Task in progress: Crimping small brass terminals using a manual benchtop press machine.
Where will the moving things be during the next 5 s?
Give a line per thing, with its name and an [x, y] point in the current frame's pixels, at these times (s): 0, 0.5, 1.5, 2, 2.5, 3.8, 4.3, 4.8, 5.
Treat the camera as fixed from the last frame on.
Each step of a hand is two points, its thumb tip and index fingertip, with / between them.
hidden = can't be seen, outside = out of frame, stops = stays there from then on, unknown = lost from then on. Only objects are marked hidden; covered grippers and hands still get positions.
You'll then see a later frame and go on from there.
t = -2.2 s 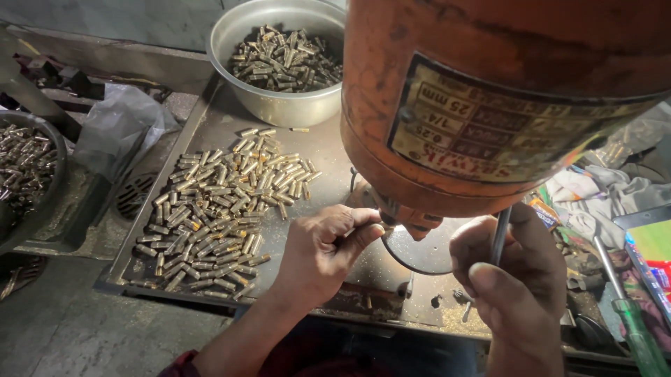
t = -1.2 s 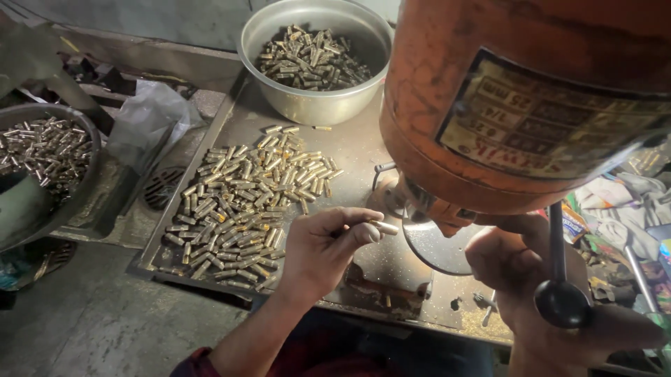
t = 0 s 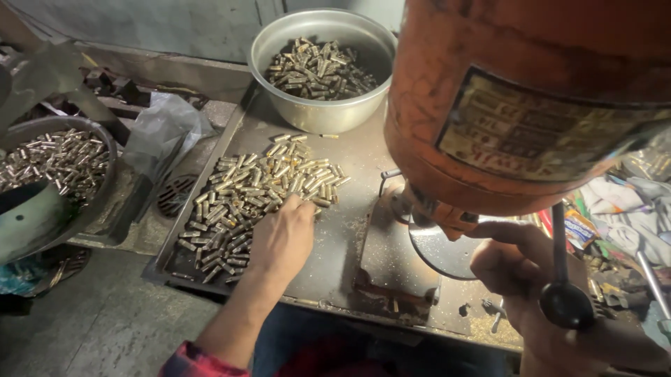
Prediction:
press lever with black ball knob: [561, 274] [555, 277] [527, 265] [529, 267] [549, 279] [555, 273] [533, 261] [520, 242] [548, 269]
left hand: [304, 214]/[306, 210] [387, 223]/[396, 223] [404, 238]/[401, 219] [404, 238]/[400, 220] [327, 186]/[327, 191] [392, 231]/[394, 219] [407, 233]/[405, 219] stops
right hand: [509, 246]/[483, 230] [517, 252]/[482, 227] [526, 293]/[508, 208] [508, 276]/[512, 235] [572, 314]/[509, 206] [581, 292]/[508, 202] [539, 290]/[505, 210] [511, 262]/[515, 198] [570, 300]/[518, 190]

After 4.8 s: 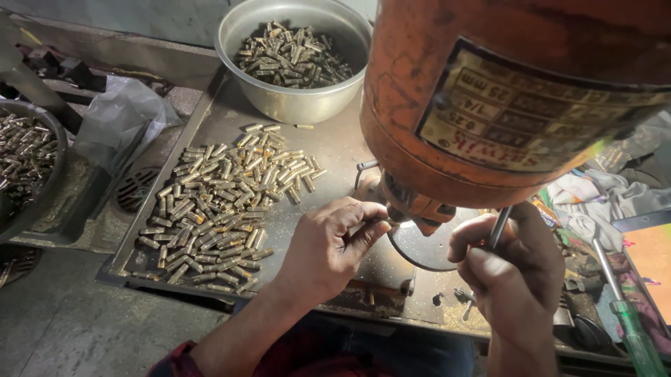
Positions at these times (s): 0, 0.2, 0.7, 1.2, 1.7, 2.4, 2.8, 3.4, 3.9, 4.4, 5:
press lever with black ball knob: [496, 235] [522, 261] [525, 260] [513, 259] [536, 241] [526, 245] [526, 257] [497, 237] [520, 235] [539, 245] [521, 261]
small brass terminal: hidden hidden hidden hidden [336, 212] [349, 213] [383, 214] [392, 219] hidden hidden hidden
left hand: [386, 226]/[383, 211] [384, 228]/[383, 212] [309, 145]/[320, 163] [315, 175]/[318, 173] [338, 213]/[330, 184] [340, 218]/[333, 203] [372, 221]/[374, 206] [385, 224]/[382, 211] [374, 223]/[362, 212] [278, 209]/[279, 205] [281, 241]/[276, 222]
right hand: [487, 254]/[491, 192] [544, 290]/[495, 185] [571, 292]/[495, 182] [551, 294]/[484, 220] [635, 306]/[466, 197] [534, 260]/[477, 235] [578, 296]/[473, 240] [485, 253]/[487, 193] [540, 272]/[468, 192] [619, 318]/[461, 213] [589, 315]/[459, 228]

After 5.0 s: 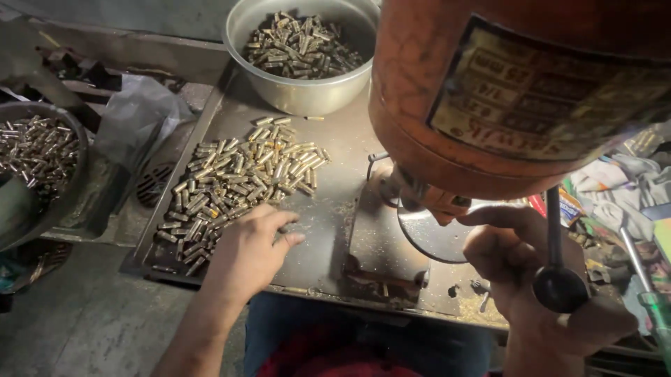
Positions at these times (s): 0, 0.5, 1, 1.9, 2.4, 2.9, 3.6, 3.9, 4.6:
press lever with black ball knob: [556, 260] [564, 262] [559, 263] [558, 260] [580, 253] [570, 251] [555, 249] [528, 234] [556, 252]
left hand: [301, 236]/[296, 217] [316, 236]/[312, 224] [394, 219]/[395, 203] [396, 220]/[398, 203] [301, 187]/[287, 178] [307, 191]/[302, 195] [397, 212]/[397, 198] [401, 216]/[397, 201] [398, 219]/[399, 201]
right hand: [636, 321]/[486, 224] [642, 314]/[492, 216] [613, 322]/[497, 194] [599, 281]/[524, 202] [600, 292]/[521, 237] unknown

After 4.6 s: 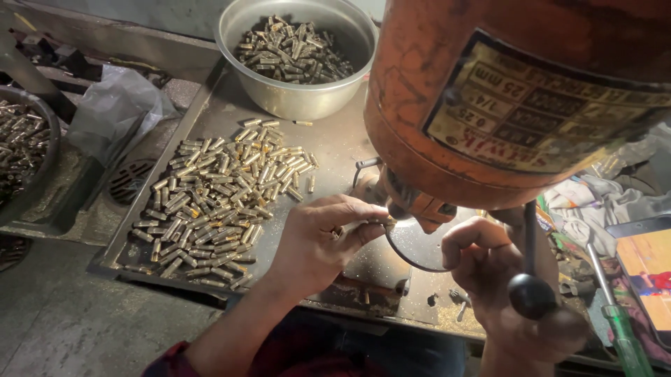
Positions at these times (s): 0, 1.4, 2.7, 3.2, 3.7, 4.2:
small brass terminal: hidden hidden hidden hidden [363, 212] [394, 225]
left hand: [383, 229]/[384, 212] [379, 224]/[382, 211] [345, 188]/[352, 181] [330, 174]/[310, 161] [353, 217]/[360, 207] [391, 231]/[386, 215]
right hand: [557, 299]/[469, 229] [547, 294]/[484, 196] [550, 302]/[481, 222] [558, 308]/[480, 212] [551, 299]/[476, 216] [526, 294]/[492, 204]

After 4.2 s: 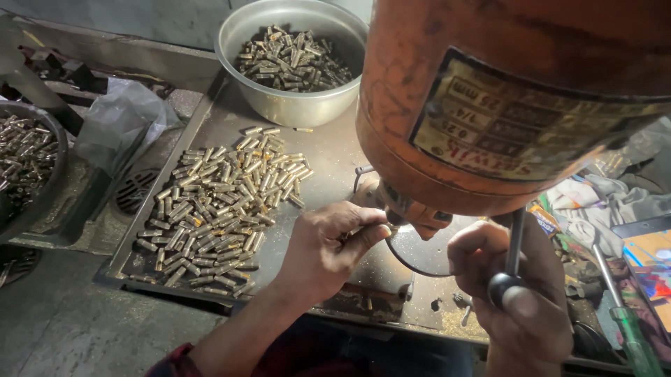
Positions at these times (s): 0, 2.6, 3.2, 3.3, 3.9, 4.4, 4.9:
press lever with black ball knob: [513, 264] [533, 253] [550, 257] [546, 257] [516, 240] [504, 232] [545, 265]
left hand: [386, 233]/[381, 217] [323, 150]/[317, 152] [379, 226]/[386, 210] [383, 226]/[386, 213] [392, 228]/[387, 214] [392, 230]/[389, 217] [328, 193]/[337, 199]
right hand: [519, 291]/[485, 203] [588, 280]/[489, 196] [604, 277]/[504, 190] [597, 272]/[501, 193] [508, 267]/[498, 198] [484, 246]/[485, 198] [613, 296]/[473, 234]

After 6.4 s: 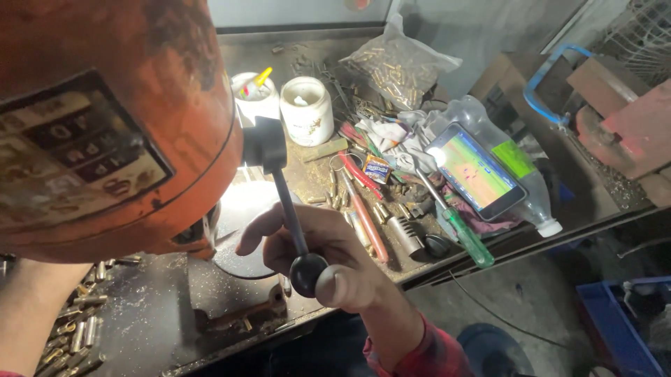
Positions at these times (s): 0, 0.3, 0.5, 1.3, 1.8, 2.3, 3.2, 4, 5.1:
press lever with black ball knob: [297, 236] [302, 237] [305, 236] [308, 263] [313, 227] [312, 236] [320, 239] [268, 284] [281, 271]
small brass terminal: hidden hidden hidden [162, 282] [150, 281] [162, 279] hidden [188, 274] hidden
right hand: [339, 288]/[249, 248] [348, 289]/[254, 252] [357, 287]/[258, 251] [345, 301]/[264, 196] [402, 222]/[260, 242] [397, 272]/[271, 243] [382, 262]/[277, 271] [284, 304]/[227, 227] [281, 294]/[230, 249]

